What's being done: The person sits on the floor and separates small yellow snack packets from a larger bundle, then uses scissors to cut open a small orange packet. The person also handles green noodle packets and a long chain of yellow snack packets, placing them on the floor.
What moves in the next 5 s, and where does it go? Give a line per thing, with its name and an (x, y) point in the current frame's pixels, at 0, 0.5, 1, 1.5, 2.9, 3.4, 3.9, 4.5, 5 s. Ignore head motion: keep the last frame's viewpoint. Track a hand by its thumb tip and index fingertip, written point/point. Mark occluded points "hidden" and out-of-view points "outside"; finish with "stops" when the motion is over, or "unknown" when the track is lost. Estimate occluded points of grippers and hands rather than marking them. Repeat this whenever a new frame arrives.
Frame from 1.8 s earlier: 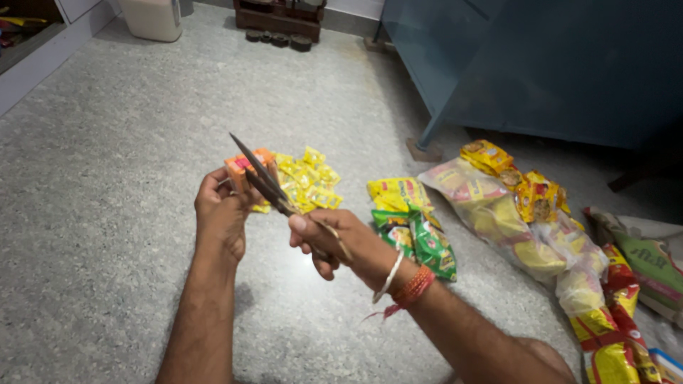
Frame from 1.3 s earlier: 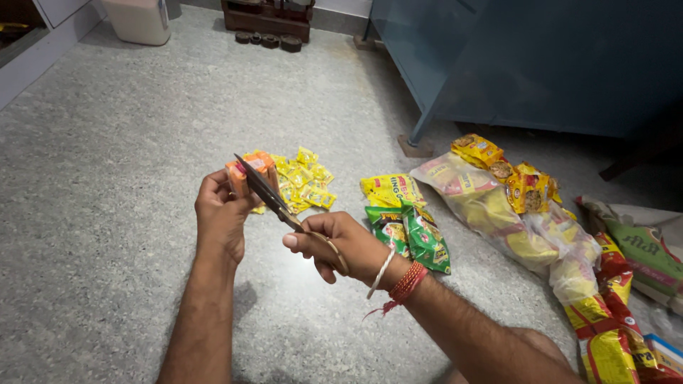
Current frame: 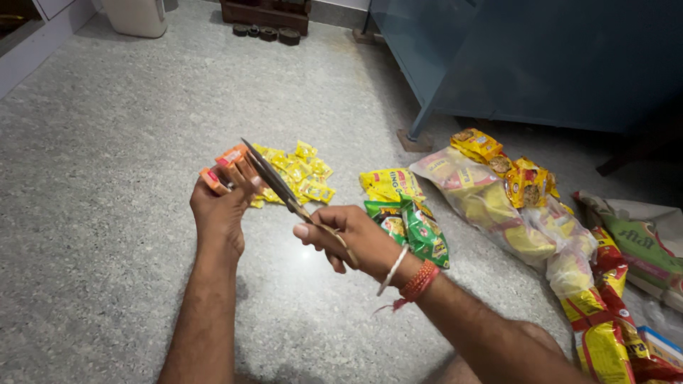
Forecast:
large brass-handled scissors: (298, 208) (301, 214) (289, 205) (280, 204) (282, 208) (302, 188) (289, 185) (245, 135) (267, 169)
bundle of small orange packets: (229, 170) (232, 168) (228, 168) (222, 172) (224, 180) (209, 189) (186, 201) (229, 181) (197, 159)
left hand: (257, 183)/(235, 165) (255, 183)/(242, 163) (251, 184)/(241, 162) (248, 189)/(238, 164) (251, 188)/(228, 171) (236, 190)/(209, 174) (192, 179)/(180, 180) (274, 189)/(262, 167) (227, 161)/(206, 152)
right hand: (297, 229)/(317, 250) (307, 238)/(320, 257) (292, 226)/(302, 245) (281, 226)/(295, 244) (277, 233)/(310, 243) (284, 212)/(297, 223) (265, 190)/(270, 206) (243, 154)/(259, 151) (262, 193)/(285, 202)

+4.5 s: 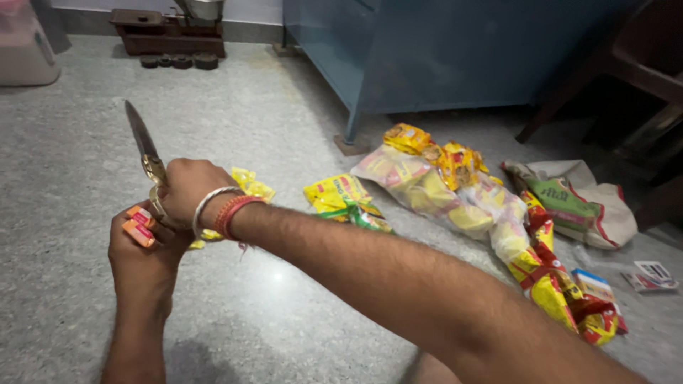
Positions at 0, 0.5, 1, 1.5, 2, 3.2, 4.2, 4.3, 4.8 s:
large brass-handled scissors: (156, 173) (176, 205) (175, 219) (177, 221) (178, 224) (184, 190) (193, 162) (191, 158) (183, 164)
bundle of small orange packets: (144, 225) (102, 210) (92, 212) (92, 216) (102, 216) (122, 228) (173, 206) stops
left hand: (195, 223)/(176, 203) (138, 205)/(112, 200) (126, 207)/(108, 209) (122, 211)/(109, 207) (137, 215)/(116, 204) (116, 207)/(113, 210) (134, 201)/(138, 190) (154, 208)/(128, 195) (198, 213)/(156, 191)
right hand: (157, 194)/(176, 187) (173, 232)/(205, 235) (176, 233)/(215, 249) (177, 231)/(214, 249) (181, 242)/(214, 250) (174, 230)/(201, 223) (171, 178)/(197, 196) (171, 175)/(195, 191) (165, 179)/(192, 197)

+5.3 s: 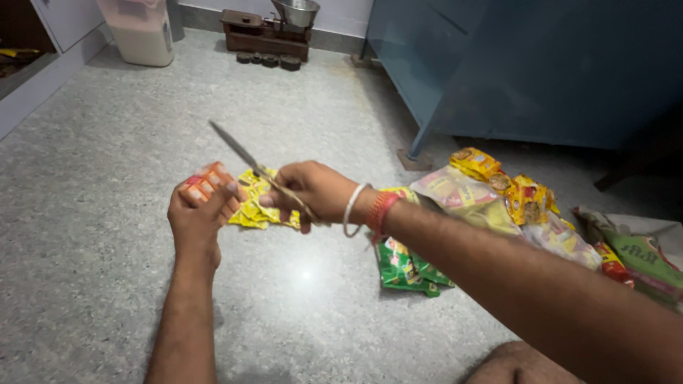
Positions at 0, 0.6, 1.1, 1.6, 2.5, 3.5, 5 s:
large brass-handled scissors: (265, 175) (263, 198) (283, 193) (294, 191) (301, 198) (292, 203) (305, 212)
left hand: (229, 188)/(208, 181) (230, 184)/(212, 175) (227, 179)/(223, 173) (237, 178)/(230, 180) (240, 189)/(230, 183) (238, 190)/(221, 177) (243, 196)/(228, 177)
right hand: (261, 199)/(280, 207) (262, 210)/(294, 232) (280, 204)/(313, 226) (293, 198)/(323, 224) (307, 204)/(327, 231) (297, 214)/(315, 236) (314, 229)/(335, 252)

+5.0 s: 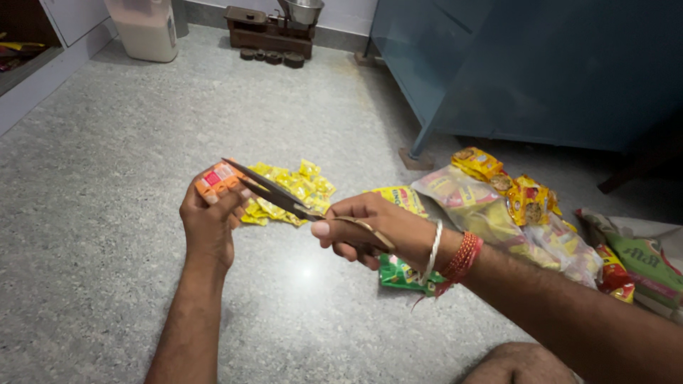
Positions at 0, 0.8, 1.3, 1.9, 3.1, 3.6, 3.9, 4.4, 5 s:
large brass-handled scissors: (306, 211) (305, 210) (307, 214) (311, 217) (322, 221) (316, 216) (313, 216) (316, 221) (318, 214)
bundle of small orange packets: (219, 182) (227, 182) (226, 182) (233, 184) (235, 183) (234, 186) stops
left hand: (244, 193)/(229, 174) (253, 190)/(234, 172) (254, 188)/(234, 170) (262, 188)/(244, 172) (262, 194)/(243, 172) (258, 199)/(240, 179) (260, 201)/(245, 179) (249, 199)/(236, 175) (259, 202)/(239, 176)
right hand: (315, 228)/(335, 251) (311, 221)/(325, 247) (310, 232)/(328, 252) (315, 235)/(333, 253) (332, 234)/(342, 256) (327, 228)/(340, 252) (320, 226)/(335, 251) (325, 231)/(345, 257) (327, 221)/(345, 249)

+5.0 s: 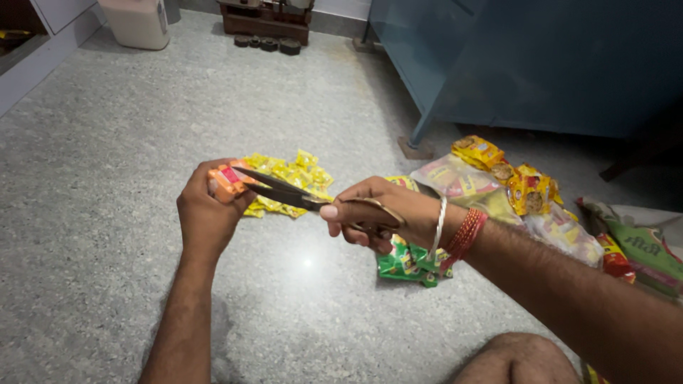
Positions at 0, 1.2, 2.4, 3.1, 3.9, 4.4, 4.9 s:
large brass-handled scissors: (315, 203) (301, 208) (311, 203) (295, 215) (316, 249) (300, 269) (300, 268)
bundle of small orange packets: (229, 180) (240, 176) (233, 177) (240, 172) (215, 192) (227, 197) (236, 190)
left hand: (255, 192)/(234, 165) (265, 184)/(249, 170) (258, 183)/(239, 160) (268, 177)/(251, 162) (215, 178)/(207, 177) (226, 180)/(227, 183) (258, 187)/(243, 181)
right hand: (324, 210)/(343, 238) (307, 227)/(323, 245) (328, 205)/(341, 240) (307, 236)/(324, 254) (317, 264)/(327, 263) (311, 280)/(316, 278) (299, 227)/(307, 225)

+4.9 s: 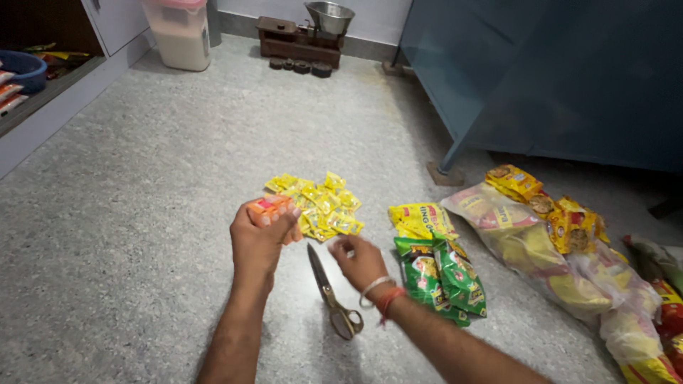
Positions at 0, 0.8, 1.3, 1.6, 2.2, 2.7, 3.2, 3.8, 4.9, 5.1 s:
bundle of small orange packets: (273, 211) (285, 200) (242, 180) (234, 185) (222, 192) (225, 197) (234, 193) (231, 211) (230, 244) (236, 247)
left hand: (295, 210)/(280, 202) (311, 213)/(270, 162) (251, 187)/(209, 143) (232, 183)/(213, 150) (216, 185)/(207, 163) (225, 183)/(213, 162) (254, 191)/(235, 165) (219, 185)/(221, 184) (165, 211)/(172, 208) (197, 210)/(200, 210)
right hand: (330, 250)/(337, 247) (300, 192)/(298, 206) (270, 163)/(254, 188) (259, 170)/(247, 200) (248, 166)/(255, 155) (242, 199)/(260, 181) (247, 236)/(242, 156) (228, 244)/(225, 190) (244, 274)/(256, 224) (264, 270)/(282, 218)

